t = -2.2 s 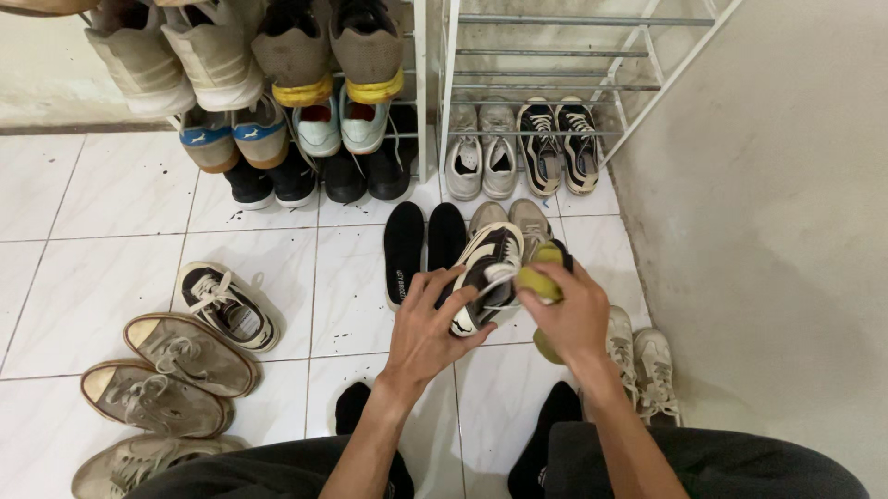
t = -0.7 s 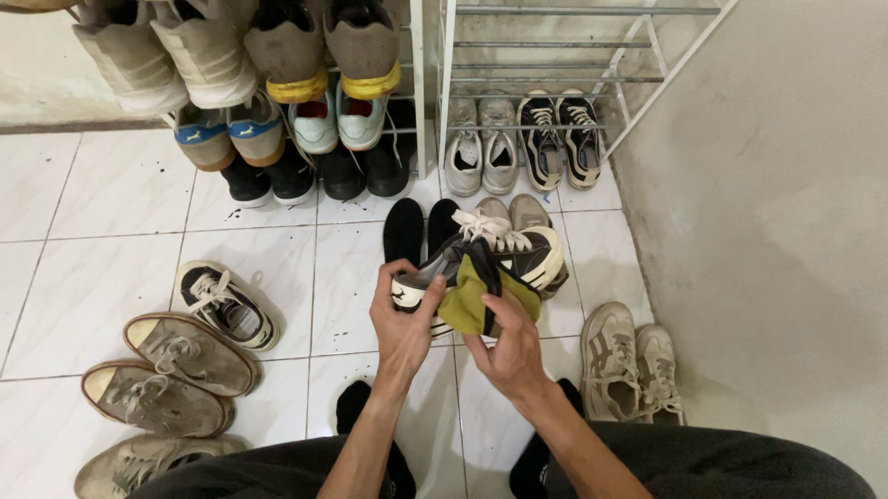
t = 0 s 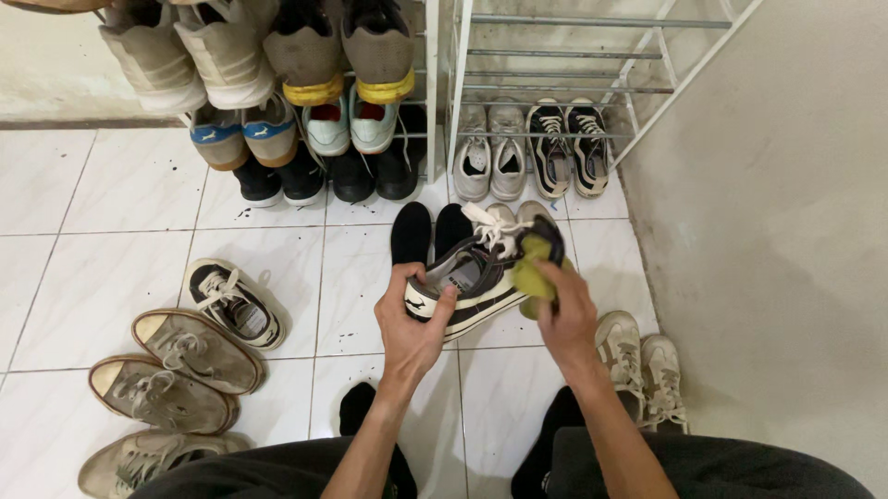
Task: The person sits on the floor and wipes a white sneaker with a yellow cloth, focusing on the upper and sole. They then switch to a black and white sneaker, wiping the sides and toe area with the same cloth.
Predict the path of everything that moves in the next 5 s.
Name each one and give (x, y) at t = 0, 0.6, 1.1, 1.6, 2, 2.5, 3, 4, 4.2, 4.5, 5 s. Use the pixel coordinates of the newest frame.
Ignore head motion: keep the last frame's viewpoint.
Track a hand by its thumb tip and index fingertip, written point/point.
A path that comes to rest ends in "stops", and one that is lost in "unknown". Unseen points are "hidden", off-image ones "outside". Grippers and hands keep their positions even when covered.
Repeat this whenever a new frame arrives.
black and white lace-up sneaker: (480, 277) (494, 276) (491, 274) (485, 274) (493, 269) (488, 264) (480, 265) (480, 277) (496, 265) (475, 274) (472, 278)
yellow and dark gray cloth: (536, 263) (553, 264) (540, 280) (504, 285) (490, 322) (498, 313) (509, 299) (537, 278) (467, 312) (541, 258) (533, 263)
left hand: (452, 287)/(429, 282) (478, 311)/(451, 293) (452, 305)/(430, 290) (445, 293)/(427, 288) (460, 305)/(435, 291) (459, 298)/(435, 287) (438, 280)/(427, 285) (402, 278)/(418, 274) (402, 278)/(423, 276) (398, 276)/(417, 280) (413, 278)/(424, 279)
right hand: (543, 292)/(541, 264) (548, 292)/(556, 265) (545, 300)/(539, 283) (513, 307)/(499, 293) (473, 346)/(485, 345) (488, 333)/(497, 329) (488, 318)/(491, 294) (511, 303)/(507, 281) (480, 329)/(456, 323) (531, 289)/(528, 261) (528, 287)/(522, 261)

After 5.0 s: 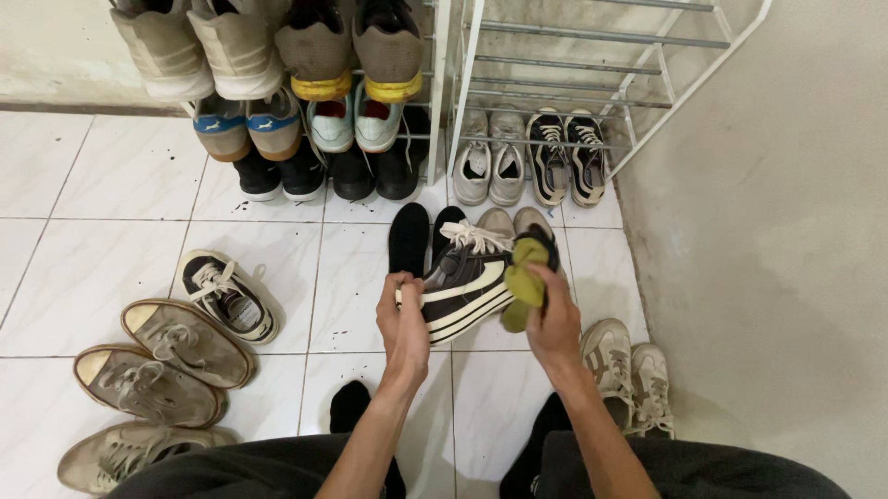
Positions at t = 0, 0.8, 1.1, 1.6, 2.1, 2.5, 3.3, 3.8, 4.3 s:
black and white lace-up sneaker: (469, 286) (490, 276) (468, 285) (466, 271) (462, 281) (466, 307) (440, 286) (443, 303) (457, 297)
yellow and dark gray cloth: (529, 273) (477, 313) (504, 287) (513, 297) (521, 295) (517, 306) (492, 320) (496, 315) (487, 300)
left hand: (411, 283)/(421, 284) (441, 284)/(435, 290) (436, 282)/(431, 291) (470, 286)/(466, 291) (488, 313)/(487, 295) (491, 314)/(485, 298) (488, 337)/(492, 304) (494, 342)/(490, 311) (467, 305)/(463, 283)
right hand: (523, 297)/(519, 272) (470, 337)/(469, 315) (499, 315)/(500, 285) (522, 288)/(528, 269) (507, 306)/(515, 283) (505, 312)/(511, 289) (486, 333)/(494, 314) (491, 328)/(491, 308) (483, 324)/(481, 305)

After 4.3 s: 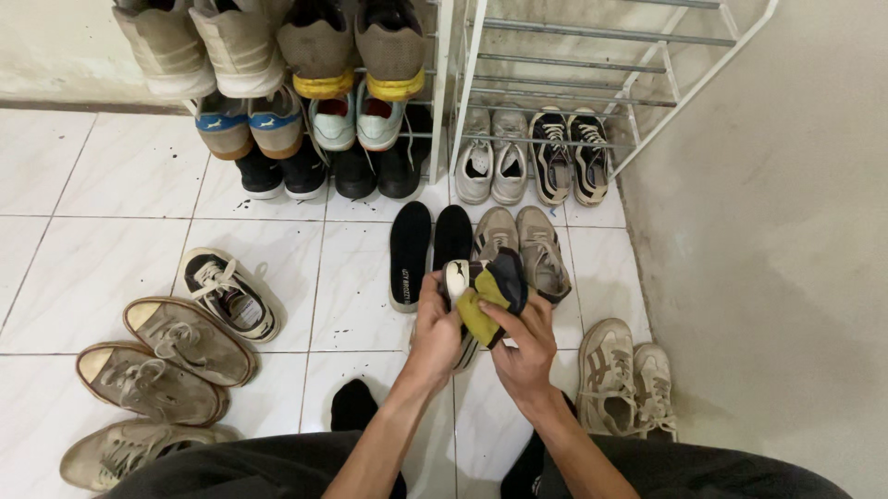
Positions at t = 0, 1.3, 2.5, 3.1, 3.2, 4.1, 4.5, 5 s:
black and white lace-up sneaker: (461, 291) (474, 287) (542, 277) (491, 265) (493, 264) (491, 281) stops
yellow and dark gray cloth: (491, 295) (506, 298) (583, 321) (507, 286) (465, 300) (524, 287) (558, 267) (517, 287)
left hand: (471, 299)/(466, 278) (454, 278)/(470, 275) (435, 274)/(435, 269) (428, 283)/(428, 268) (424, 284)/(423, 271) (429, 287)/(430, 277) (405, 281)/(412, 270) (405, 285)/(423, 278)
right hand: (487, 319)/(486, 300) (493, 329)/(499, 309) (640, 272)/(603, 253) (482, 312)/(492, 282) (457, 340)/(459, 309) (506, 314)/(509, 292) (552, 295)/(549, 266) (530, 309)/(513, 283)

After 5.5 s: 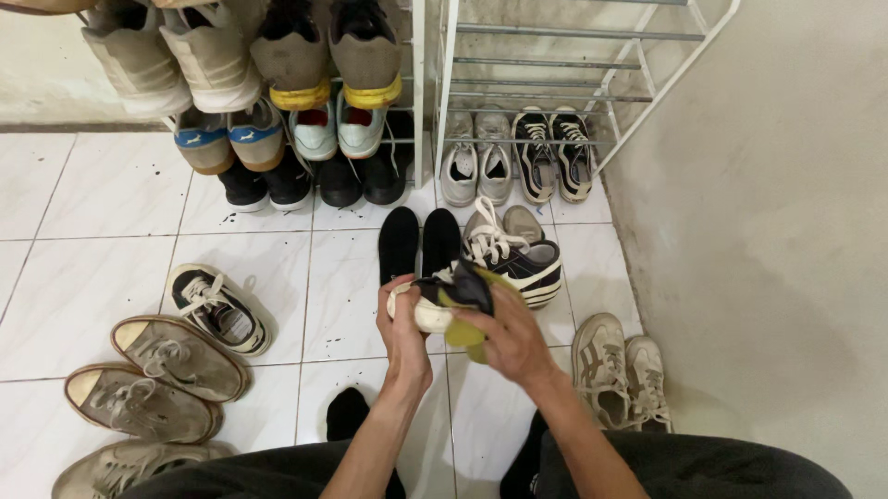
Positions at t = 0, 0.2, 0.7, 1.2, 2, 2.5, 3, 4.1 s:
black and white lace-up sneaker: (488, 270) (471, 279) (473, 275) (476, 279) (459, 286) (465, 290) (460, 315) (462, 323)
yellow and dark gray cloth: (469, 301) (536, 267) (548, 275) (510, 283) (499, 283) (450, 321) (483, 315) (485, 320)
left hand: (409, 291)/(412, 279) (402, 288)/(407, 276) (384, 281)/(401, 272) (393, 284)/(411, 276) (421, 288)/(409, 271) (423, 275)/(415, 251) (450, 296)/(461, 276) (440, 291)/(459, 283)
right hand: (482, 322)/(468, 303) (534, 293)/(527, 264) (548, 277)/(558, 252) (511, 298)/(500, 283) (495, 314)/(492, 287) (459, 349)/(442, 328) (479, 320)/(475, 281) (494, 325)/(488, 292)

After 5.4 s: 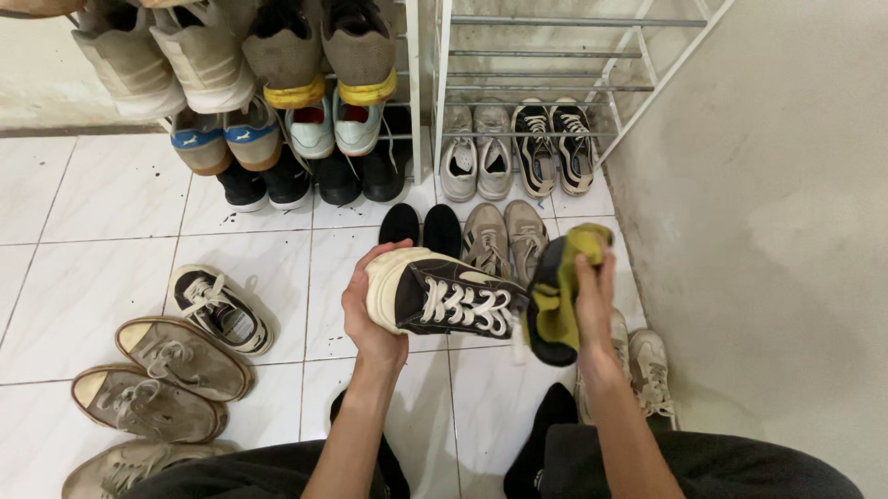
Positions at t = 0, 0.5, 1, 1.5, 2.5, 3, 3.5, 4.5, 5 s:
black and white lace-up sneaker: (447, 295) (447, 296) (430, 308) (437, 301) (482, 278) (510, 275) (488, 284) (482, 278) (513, 276)
yellow and dark gray cloth: (561, 291) (533, 294) (449, 290) (461, 298) (562, 295) (608, 270) (510, 258) (492, 270) (477, 288)
left hand: (356, 272)/(391, 243) (356, 276)/(390, 247) (421, 288)/(438, 267) (403, 282)/(426, 264) (367, 273)/(394, 261) (459, 294)/(436, 278) (452, 301)/(429, 289) (431, 294)/(418, 288) (448, 299)/(432, 287)
right hand: (574, 261)/(581, 236) (521, 324)/(513, 257) (444, 338)/(454, 293) (458, 329)/(464, 305) (593, 269)/(594, 254) (609, 258)/(621, 247) (506, 289)/(507, 268) (494, 310)/(493, 288) (463, 332)/(473, 313)

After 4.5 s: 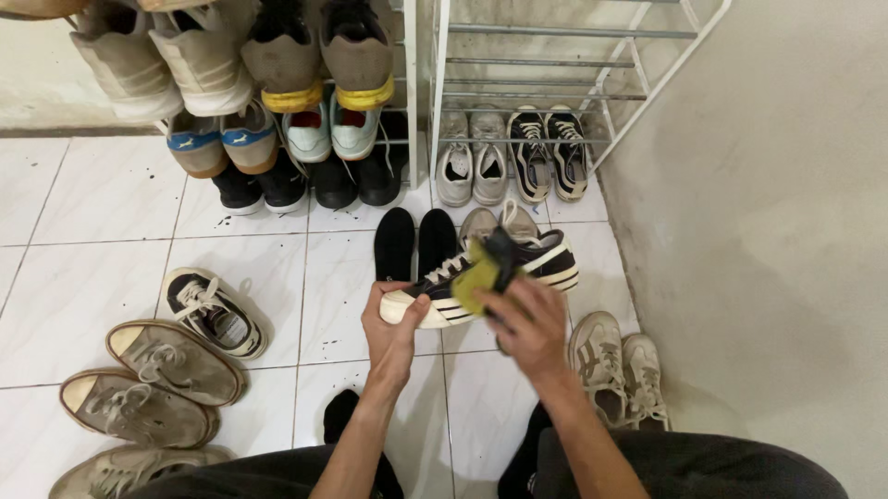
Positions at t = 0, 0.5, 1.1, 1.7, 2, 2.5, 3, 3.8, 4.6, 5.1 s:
black and white lace-up sneaker: (475, 281) (505, 279) (491, 273) (503, 275) (473, 276) (469, 277) (472, 283) (469, 269) (482, 271) (494, 281)
yellow and dark gray cloth: (484, 273) (470, 291) (463, 280) (472, 277) (556, 254) (550, 253) (517, 261) (577, 261) (489, 277) (476, 283)
left hand: (424, 297)/(411, 291) (441, 302)/(425, 290) (430, 294)/(414, 284) (447, 303)/(432, 294) (425, 299)/(407, 286) (427, 297)/(409, 283) (443, 301)/(421, 284) (398, 290)/(389, 273) (425, 297)/(412, 286) (434, 300)/(419, 287)
right hand: (486, 313)/(485, 291) (455, 334)/(465, 316) (454, 318)/(462, 299) (457, 316)/(461, 298) (538, 266)/(550, 256) (529, 267)/(542, 256) (502, 288)/(510, 271) (552, 268)/(565, 259) (466, 307)/(473, 290) (464, 316)/(464, 296)

